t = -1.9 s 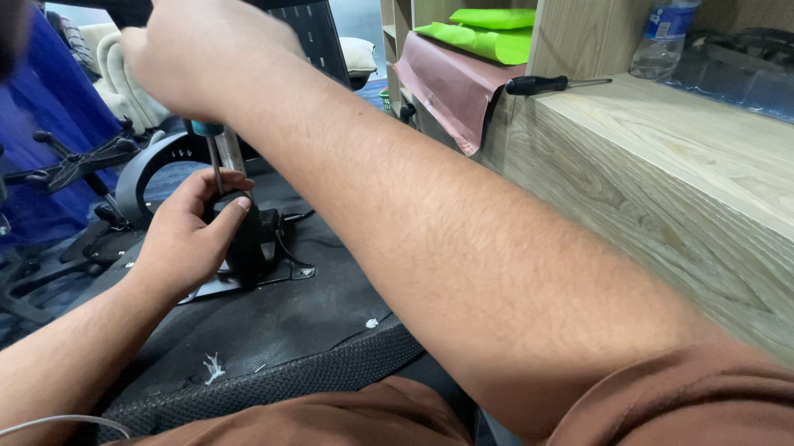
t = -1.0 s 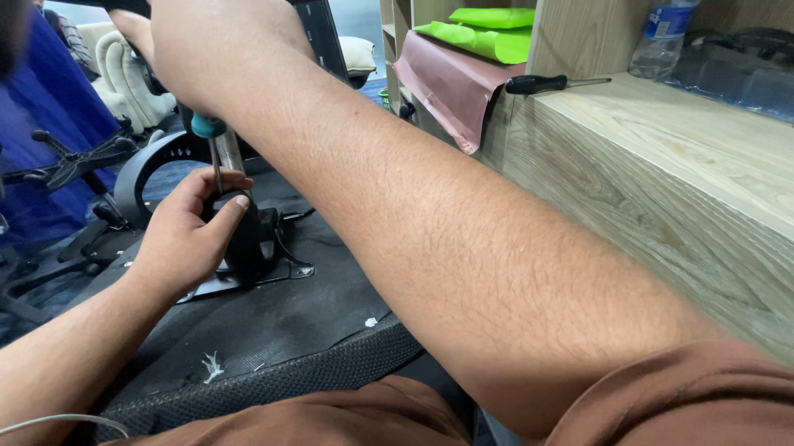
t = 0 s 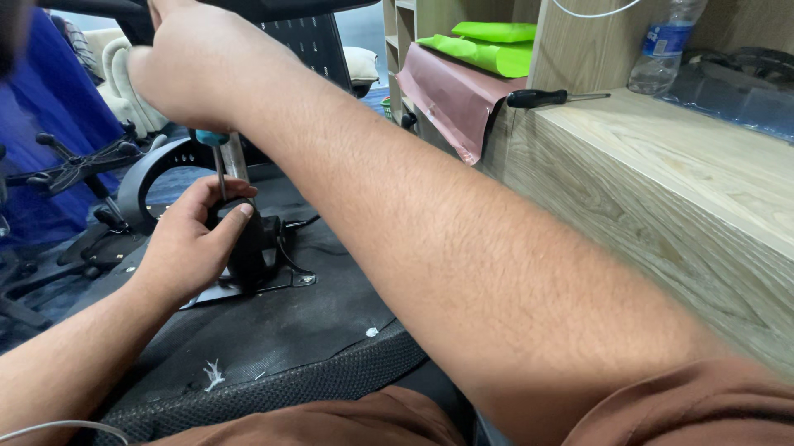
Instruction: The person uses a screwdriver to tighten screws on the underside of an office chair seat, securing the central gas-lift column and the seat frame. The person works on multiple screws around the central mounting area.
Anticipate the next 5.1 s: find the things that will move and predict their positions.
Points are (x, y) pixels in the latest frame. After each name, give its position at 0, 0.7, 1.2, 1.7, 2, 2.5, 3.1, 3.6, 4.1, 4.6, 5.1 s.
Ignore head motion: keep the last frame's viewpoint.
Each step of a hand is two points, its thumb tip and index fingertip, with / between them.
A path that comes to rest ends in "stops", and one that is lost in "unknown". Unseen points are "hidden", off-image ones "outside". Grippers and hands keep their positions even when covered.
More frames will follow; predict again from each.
right hand: (146, 51)/(154, 9) (158, 46)/(169, 28) (147, 55)/(150, 12) (162, 48)/(174, 31) (187, 76)/(186, 39) (193, 69)/(187, 39) (178, 67)/(180, 68) (164, 59)/(154, 38) (130, 44)/(151, 48) (158, 55)/(162, 33) (154, 38)/(176, 20)

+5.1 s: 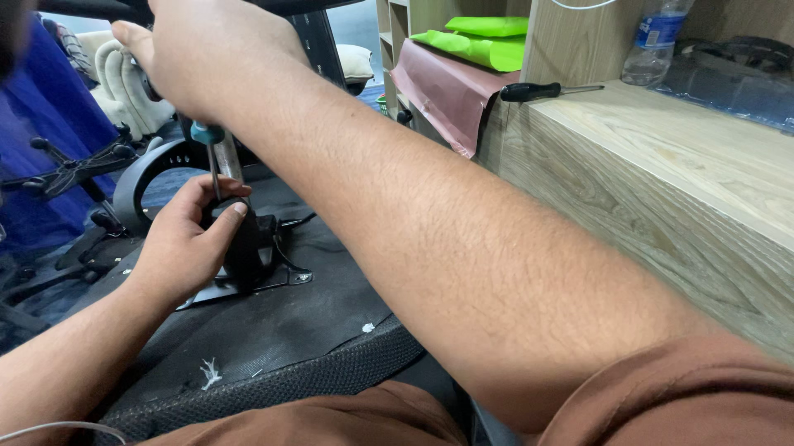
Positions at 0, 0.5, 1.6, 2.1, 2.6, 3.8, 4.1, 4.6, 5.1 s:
right hand: (142, 36)/(164, 19) (148, 54)/(155, 32) (166, 71)/(176, 82) (142, 40)/(159, 58) (151, 47)/(181, 68) (134, 33)/(149, 29) (151, 49)/(161, 41) (165, 60)/(167, 53) (160, 52)/(173, 60)

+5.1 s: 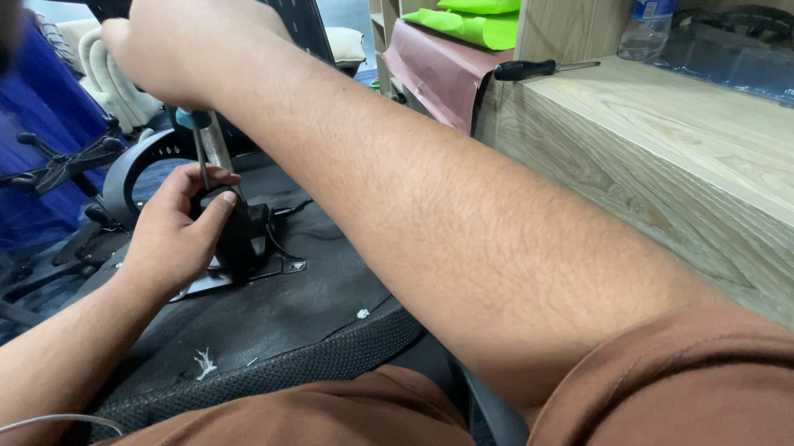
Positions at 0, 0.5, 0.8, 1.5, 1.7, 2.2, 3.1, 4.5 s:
right hand: (138, 39)/(153, 47) (139, 32)/(162, 37) (115, 29)/(115, 15) (144, 50)/(160, 56) (129, 29)/(177, 47) (150, 35)/(151, 31) (128, 29)/(142, 13) (146, 31)/(157, 14)

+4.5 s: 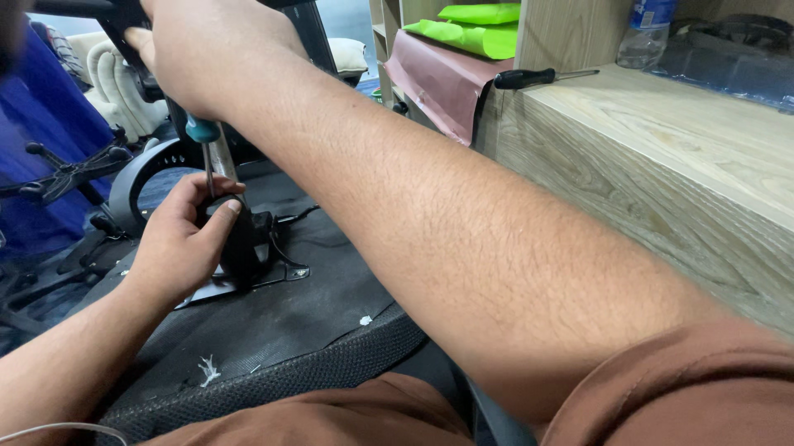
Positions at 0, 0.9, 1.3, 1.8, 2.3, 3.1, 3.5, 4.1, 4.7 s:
right hand: (152, 40)/(163, 23) (131, 59)/(136, 48) (141, 62)/(163, 83) (121, 34)/(156, 62) (108, 29)/(171, 64) (134, 47)/(175, 68) (122, 42)/(170, 70) (131, 44)/(135, 51) (133, 41)/outside

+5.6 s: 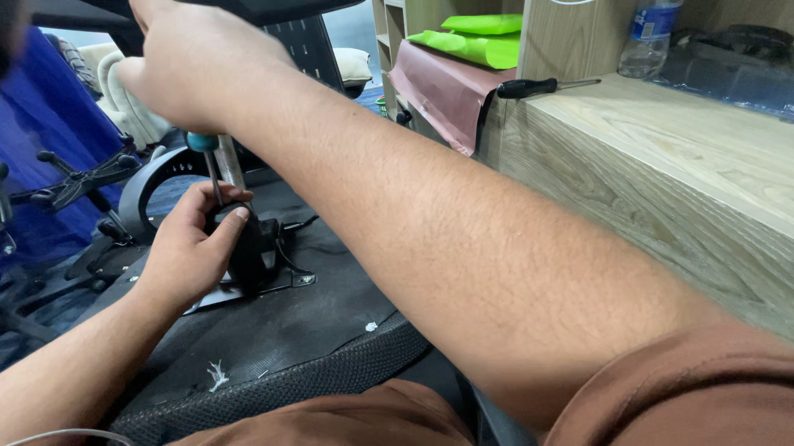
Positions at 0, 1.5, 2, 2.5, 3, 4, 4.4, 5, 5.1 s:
teal-handled screwdriver: (202, 141) (199, 146) (195, 147) (194, 149) (209, 124) (348, 221) stops
left hand: (243, 214)/(240, 198) (240, 215)/(236, 195) (238, 215)/(234, 195) (238, 218)/(235, 199) (234, 221)/(195, 168) (311, 290)/(308, 217) (309, 290)/(317, 230) (313, 289)/(316, 253) (313, 291)/(315, 254)
right hand: (123, 60)/(131, 4) (151, 76)/(168, 33) (111, 52)/(156, 42) (143, 84)/(148, 50) (200, 50)/(216, 35) (368, 169)/(374, 192) (380, 187)/(396, 186) (360, 183)/(382, 185) (360, 186)/(383, 180)

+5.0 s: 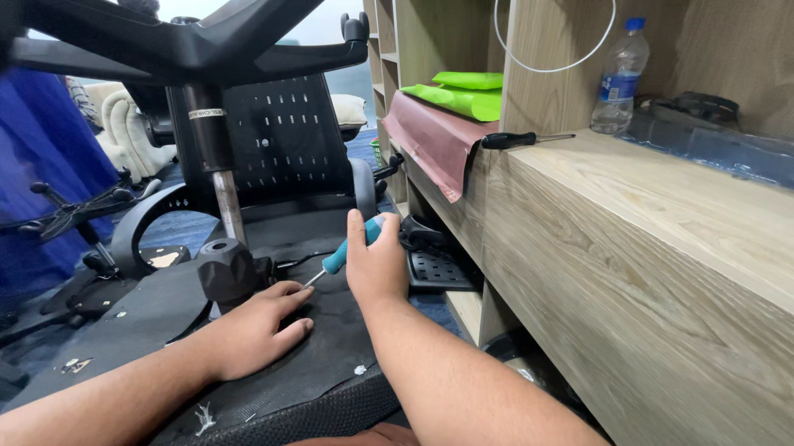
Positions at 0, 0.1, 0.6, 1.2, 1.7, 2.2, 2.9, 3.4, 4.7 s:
right hand: (356, 222)/(376, 224) (356, 225)/(377, 219) (361, 225)/(376, 211) (350, 226)/(373, 215) (360, 222)/(374, 210) (358, 224)/(373, 235) (372, 231)/(378, 234) (364, 235)/(376, 234) (365, 228)/(381, 223)

